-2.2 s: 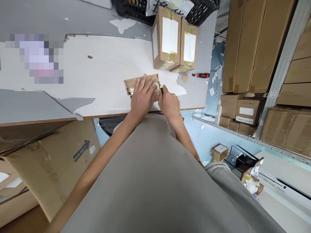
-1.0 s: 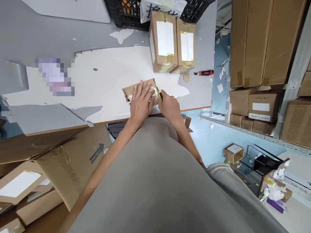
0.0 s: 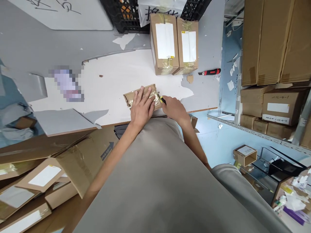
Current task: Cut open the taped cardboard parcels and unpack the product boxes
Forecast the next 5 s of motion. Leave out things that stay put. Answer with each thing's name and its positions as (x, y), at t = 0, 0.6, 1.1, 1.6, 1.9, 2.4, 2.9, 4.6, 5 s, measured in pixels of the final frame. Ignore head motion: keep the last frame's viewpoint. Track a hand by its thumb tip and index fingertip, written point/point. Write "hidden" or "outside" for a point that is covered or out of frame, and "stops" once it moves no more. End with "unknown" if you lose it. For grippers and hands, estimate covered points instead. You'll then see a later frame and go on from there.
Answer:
small taped cardboard parcel: (143, 98) (142, 99) (129, 107) (147, 101) (153, 103) (155, 101) (154, 102) stops
yellow and black utility knife: (163, 100) (164, 106) (162, 102) (171, 99) (173, 98) (148, 105) hidden (155, 104) (165, 101)
left hand: (154, 102)/(156, 95) (152, 102)/(154, 95) (116, 117)/(116, 106) (135, 110)/(133, 104) (140, 108)/(139, 104) (140, 107)/(138, 104) (139, 108)/(138, 104) (141, 106)/(142, 107) (140, 105)/(142, 106)
right hand: (164, 102)/(160, 104) (165, 109)/(163, 110) (159, 97)/(156, 96) (166, 96)/(165, 96) (169, 99)/(167, 93) (150, 105)/(147, 104) unknown

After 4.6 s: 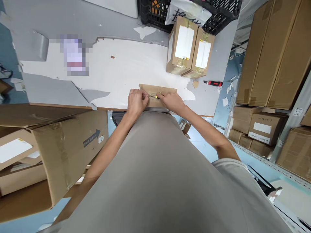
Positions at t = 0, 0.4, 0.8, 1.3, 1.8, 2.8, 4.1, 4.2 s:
small taped cardboard parcel: (157, 96) (157, 95) (157, 96) (156, 96) (146, 96) (157, 94) stops
yellow and black utility knife: (160, 97) (171, 97) (181, 98) (180, 98) (173, 99) (165, 96) (176, 93) (176, 93)
left hand: (146, 96)/(147, 97) (145, 96)/(147, 97) (143, 96)/(144, 96) (140, 95)/(142, 95) (132, 92)/(125, 89) unknown

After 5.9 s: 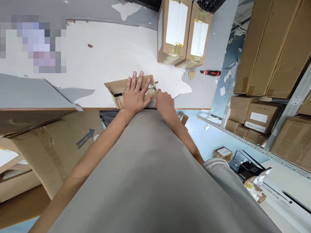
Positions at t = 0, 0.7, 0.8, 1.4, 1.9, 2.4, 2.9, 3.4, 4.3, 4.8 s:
small taped cardboard parcel: (132, 92) (133, 90) (133, 91) (134, 92) (133, 92) (133, 92) (141, 92) (137, 83) (134, 84) (125, 83)
yellow and black utility knife: hidden (160, 97) (162, 96) (162, 98) (163, 93) (157, 90) (166, 95) (163, 93) (158, 88) (157, 94)
left hand: (154, 95)/(150, 79) (154, 98)/(152, 88) (155, 99)/(152, 89) (155, 100)/(151, 89) (149, 88)/(147, 75) (147, 88)/(150, 79) (136, 84)/(139, 73) (123, 81)/(114, 63) (126, 83)/(114, 68) (114, 83)/(104, 65)

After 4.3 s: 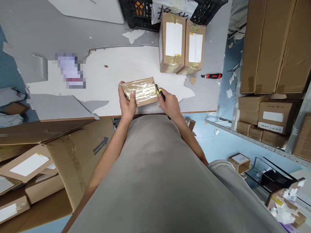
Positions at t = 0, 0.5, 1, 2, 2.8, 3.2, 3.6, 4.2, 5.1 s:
small taped cardboard parcel: (140, 92) (133, 92) (131, 94) (141, 93) (142, 92) (143, 94) (144, 96) (144, 95) (131, 97)
yellow and black utility knife: (161, 94) (163, 97) (155, 96) (161, 93) (158, 91) (161, 97) (162, 99) (162, 99) (179, 101)
left hand: (133, 92)/(124, 80) (124, 92)/(116, 79) (120, 94)/(113, 81) (137, 91)/(126, 82) (139, 90)/(128, 82) (140, 92)/(129, 84) (140, 93)/(129, 86) (140, 93)/(129, 86) (111, 95)/(107, 98)
right hand: (155, 93)/(154, 92) (155, 96)/(153, 92) (149, 99)/(145, 93) (158, 95)/(158, 89) (162, 98)/(159, 98) (162, 101)/(160, 102) (163, 104)/(160, 104) (163, 106)/(161, 106) (158, 89)/(157, 89)

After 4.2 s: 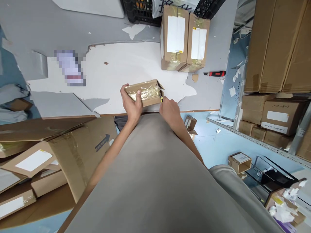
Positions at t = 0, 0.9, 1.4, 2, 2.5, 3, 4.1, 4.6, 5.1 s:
small taped cardboard parcel: (144, 94) (130, 95) (146, 91) (146, 92) (146, 92) (145, 90) (99, 99) stops
yellow and black utility knife: (162, 99) (181, 102) (181, 102) (181, 102) (181, 102) (181, 102) hidden hidden hidden
pink illustrated product box: hidden hidden hidden hidden hidden hidden (136, 58) (145, 67) (149, 66)
left hand: (140, 92)/(129, 84) (111, 93)/(107, 96) (127, 89)/(125, 89) (138, 104)/(136, 102) (141, 103)/(132, 85) (147, 97)/(146, 83) (133, 73)/(136, 80) (146, 81)/(147, 78) (138, 81)/(145, 84)
right hand: (164, 105)/(162, 104) (159, 87)/(158, 87) (166, 91)/(165, 87) (162, 83)/(160, 74) (157, 92)/(162, 90) (160, 90)/(160, 89) (164, 84)/(170, 73) (155, 87)/(149, 72) (165, 77)/(164, 64)

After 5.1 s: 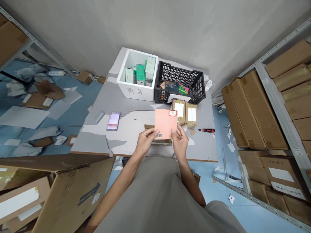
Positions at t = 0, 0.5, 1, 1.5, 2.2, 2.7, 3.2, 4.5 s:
pink illustrated product box: (166, 124) (168, 126) (172, 131) (163, 131) (167, 134) (166, 136) (165, 134) (175, 131)
left hand: (161, 130)/(161, 131) (166, 134)/(166, 132) (167, 140)/(165, 131) (163, 136)/(161, 134) (161, 136)/(158, 132) (157, 136)/(155, 138) (158, 135)/(155, 134) (171, 140)/(172, 136)
right hand: (172, 129)/(173, 123) (170, 135)/(170, 127) (176, 134)/(174, 140) (169, 135)/(169, 129) (172, 134)/(167, 132) (173, 136)/(169, 137) (175, 133)/(173, 132) (183, 130)/(171, 131)

